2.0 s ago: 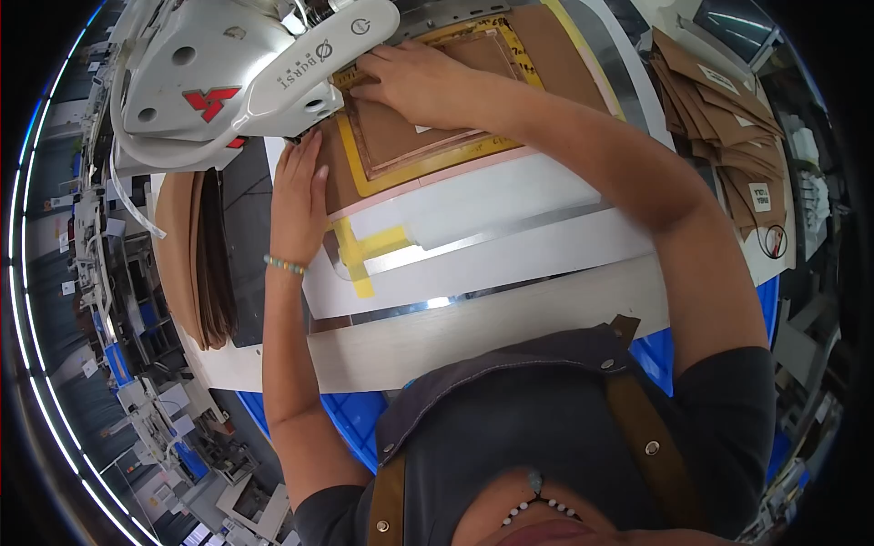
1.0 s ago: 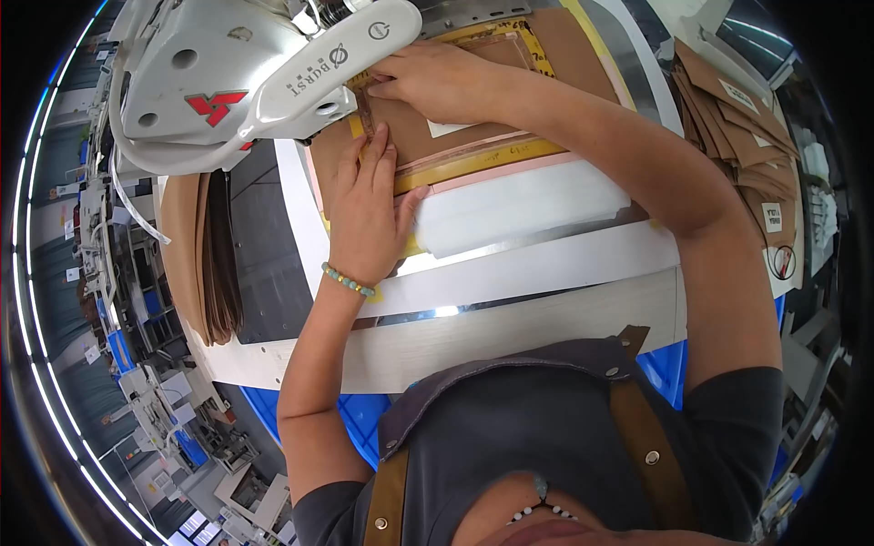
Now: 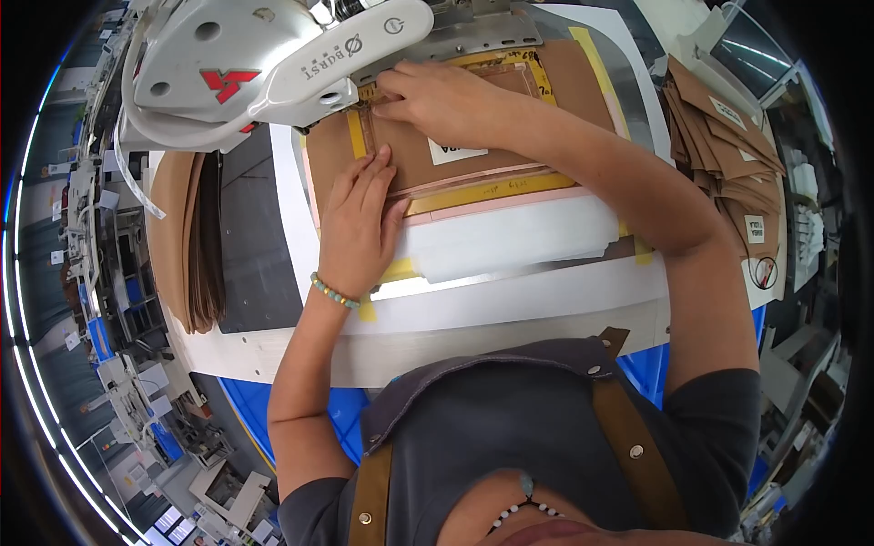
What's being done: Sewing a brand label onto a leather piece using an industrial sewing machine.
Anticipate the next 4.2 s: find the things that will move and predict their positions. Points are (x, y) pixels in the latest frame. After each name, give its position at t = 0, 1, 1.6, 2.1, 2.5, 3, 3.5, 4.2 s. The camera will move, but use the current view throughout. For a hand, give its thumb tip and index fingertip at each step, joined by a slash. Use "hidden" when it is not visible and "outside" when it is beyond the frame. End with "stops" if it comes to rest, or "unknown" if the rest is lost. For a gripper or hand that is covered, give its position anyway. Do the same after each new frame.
brown leather panel with labelled pocket: (451, 139) (456, 132) (454, 133) (444, 135) (421, 137) (375, 151) (343, 163) (324, 172)
left hand: (402, 202)/(391, 169) (411, 167)/(399, 124) (416, 167)/(407, 122) (411, 166)/(405, 120) (412, 168)/(408, 125) (417, 162)/(414, 123) (392, 157)/(392, 123) (351, 212)/(363, 179)
right hand: (410, 114)/(381, 110) (552, 125)/(520, 100) (552, 121)/(500, 90) (539, 124)/(489, 95) (511, 129)/(467, 101) (466, 136)/(435, 109) (455, 144)/(423, 124) (461, 169)/(430, 158)

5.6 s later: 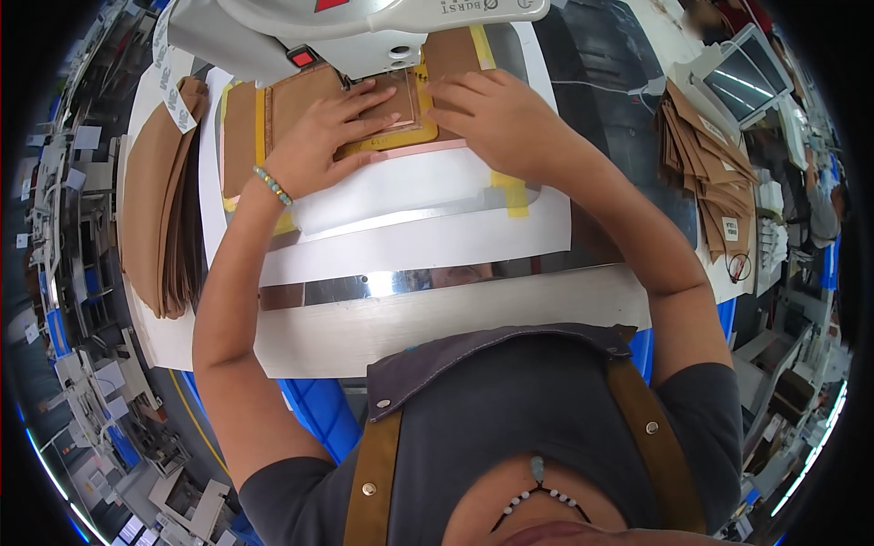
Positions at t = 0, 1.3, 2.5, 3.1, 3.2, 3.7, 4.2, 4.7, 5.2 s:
brown leather panel with labelled pocket: (341, 104) (344, 85) (478, 59) (288, 96) (207, 229) (262, 389) (280, 376) (272, 391) hidden
thin white backing sheet: hidden hidden hidden hidden hidden (509, 133) (550, 88) (656, 122) (469, 58)
left hand: (377, 155)/(400, 120) (231, 129)/(220, 113) (352, 75)/(329, 68) (223, 118)/(215, 118) (148, 234)/(143, 228) (276, 434)/(264, 431) (290, 393)/(272, 401) (278, 383)/(263, 390) (178, 321)/(159, 306)
right hand: (466, 130)/(438, 116) (548, 83)/(525, 61) (507, 158)/(501, 133) (514, 133)/(510, 123) (520, 133)/(508, 124) (517, 114)/(510, 101) (561, 84)/(541, 61) (673, 77)/(668, 65) (493, 51)/(489, 48)

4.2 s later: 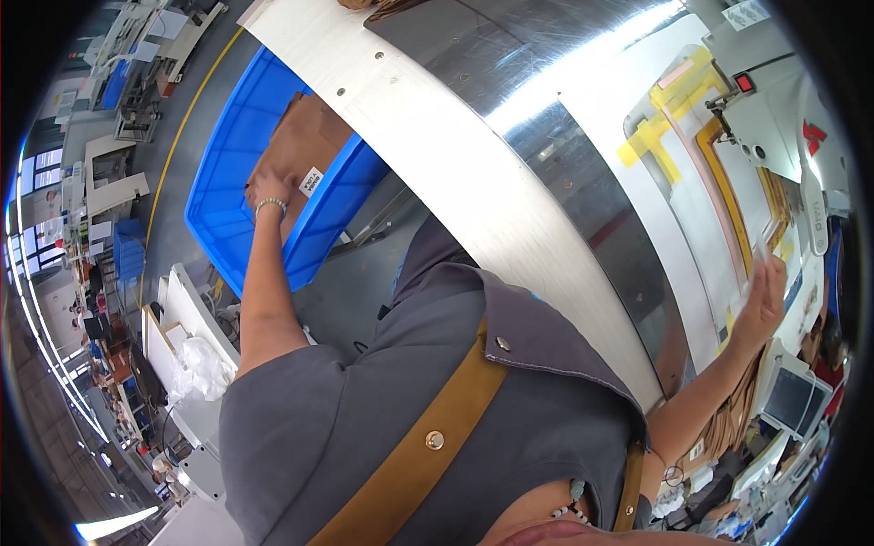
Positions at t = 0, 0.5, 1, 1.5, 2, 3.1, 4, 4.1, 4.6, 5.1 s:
brown leather panel with labelled pocket: (303, 153) (280, 157) hidden hidden hidden hidden hidden hidden (262, 189) (262, 189)
thin white backing sheet: (755, 259) (746, 342) (730, 179) (712, 159) (713, 169) (721, 187) (736, 187) stops
left hand: (291, 173)/(269, 164) (292, 155)/(271, 148) outside (659, 159)/(684, 135) (667, 159)/(688, 128) (668, 150)/(684, 125) outside outside outside outside
right hand: (759, 265)/(765, 243) (780, 338)/(782, 329) (751, 201)/(748, 195) (726, 175)/(723, 169) (743, 191)/(741, 185) (758, 249)/(753, 251) (641, 488)/(640, 476) (622, 502)/(620, 492) (669, 414)/(666, 390) (653, 385)/(643, 342)

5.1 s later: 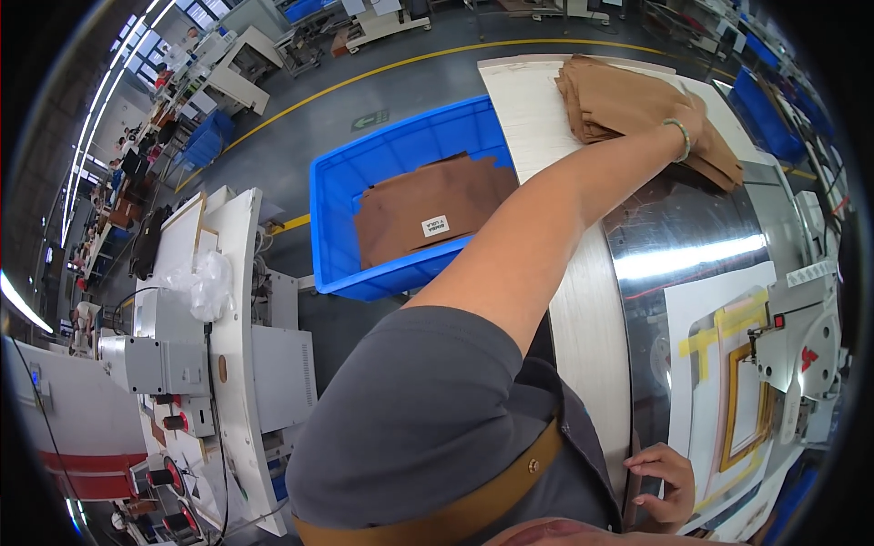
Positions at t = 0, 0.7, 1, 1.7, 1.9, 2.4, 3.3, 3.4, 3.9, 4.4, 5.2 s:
plain brown leather panel: (645, 106) (707, 216) (716, 240) (727, 278) (741, 332) (745, 422) (750, 414) (751, 410) (744, 424) stops
left hand: (705, 146)/(697, 144) (694, 272)/(695, 262) (684, 276)/(688, 266) (636, 190)/(650, 193) (682, 232)/(694, 236) (712, 321)/(724, 333) (706, 331)/(724, 333) (704, 327)/(723, 329) (704, 330)/(720, 333) (709, 321)/(722, 326) (708, 321)/(724, 326)
right hand: (632, 503)/(638, 470) (698, 408)/(709, 386) (705, 329)/(713, 326) (714, 363)/(717, 356) (715, 416)/(719, 409) (696, 501)/(702, 498) (691, 499)/(709, 494) (691, 498)/(709, 493) (687, 500)/(706, 495) (709, 544)/(718, 543) (741, 482)/(741, 478)

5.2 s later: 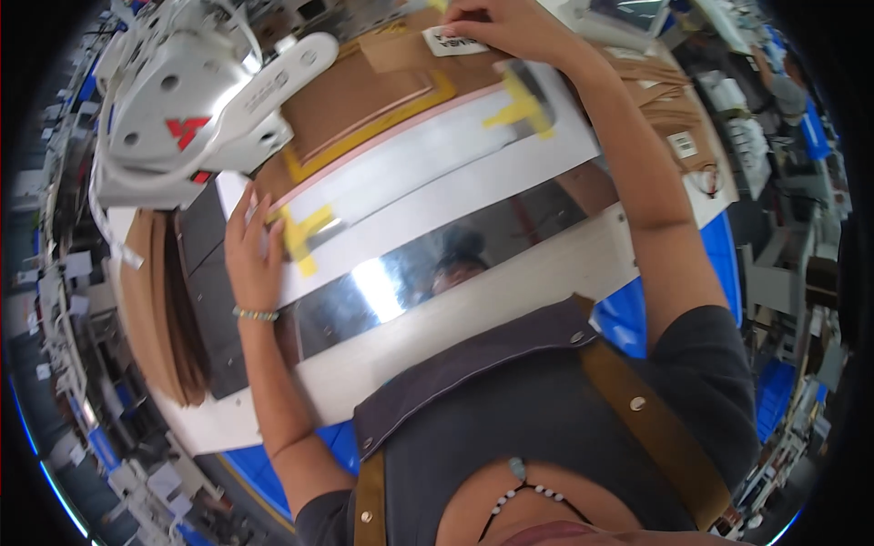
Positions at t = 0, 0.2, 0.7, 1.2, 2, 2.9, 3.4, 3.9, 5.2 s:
plain brown leather panel: (358, 98) (358, 98) (358, 98) (358, 98) (358, 98) (358, 98) (358, 98) (358, 98) (377, 152)
brown pocket piece with white brand label: (426, 49) (353, 87) (338, 103) (335, 107) (345, 96) (354, 89) (358, 88) (361, 123) (379, 149)
left hand: (274, 224)/(268, 196) (268, 215)/(267, 186) (279, 149)/(284, 122) (283, 134)/(288, 110) (276, 133)/(281, 117) (257, 124)/(261, 96) (252, 118)/(267, 97) (245, 164)/(244, 153) (344, 193)/(356, 158)
right hand: (456, 36)/(453, 36) (365, 71)/(359, 75) (345, 95)/(350, 94) (342, 100)/(344, 100) (337, 130)/(313, 142) (335, 131)/(307, 150) (327, 138)/(308, 150) (339, 130)/(313, 144) (453, 115)/(419, 102)

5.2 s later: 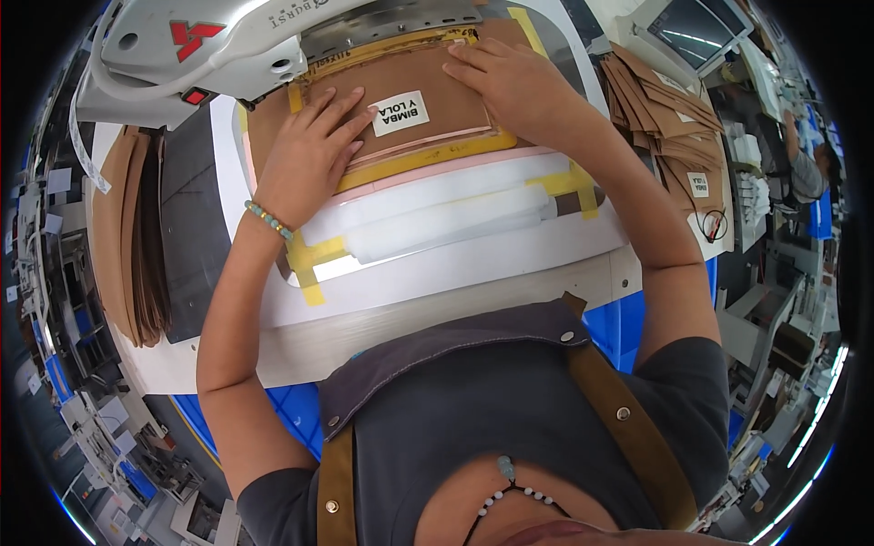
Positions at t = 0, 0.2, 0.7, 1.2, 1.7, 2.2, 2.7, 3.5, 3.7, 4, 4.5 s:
plain brown leather panel: (396, 106) (395, 108) (390, 108) (383, 109) (380, 108) (369, 105) (361, 109) (363, 105) (364, 99) (360, 96) (347, 71)
brown pocket piece with white brand label: (397, 104) (395, 105) (392, 107) (385, 109) (380, 107) (367, 102) (356, 107) (361, 102) (362, 97) (358, 92) (346, 69)
left hand: (348, 143)/(370, 108) (347, 141)/(367, 108) (358, 135)/(371, 98) (365, 133)/(367, 99) (410, 128)/(410, 90) (424, 113)/(428, 76) (408, 111)/(411, 78) (411, 162)/(427, 124) (408, 151)/(426, 122) (394, 136)/(419, 113) (388, 99)/(412, 81)
right hand: (484, 88)/(452, 66) (480, 87)/(455, 69) (483, 83)/(449, 62) (478, 81)/(450, 64) (477, 80)/(444, 63) (466, 77)/(440, 60) (533, 98)/(504, 77) (476, 103)/(436, 90) (481, 106)/(442, 90) (535, 60)/(507, 37) (532, 56)/(511, 40)

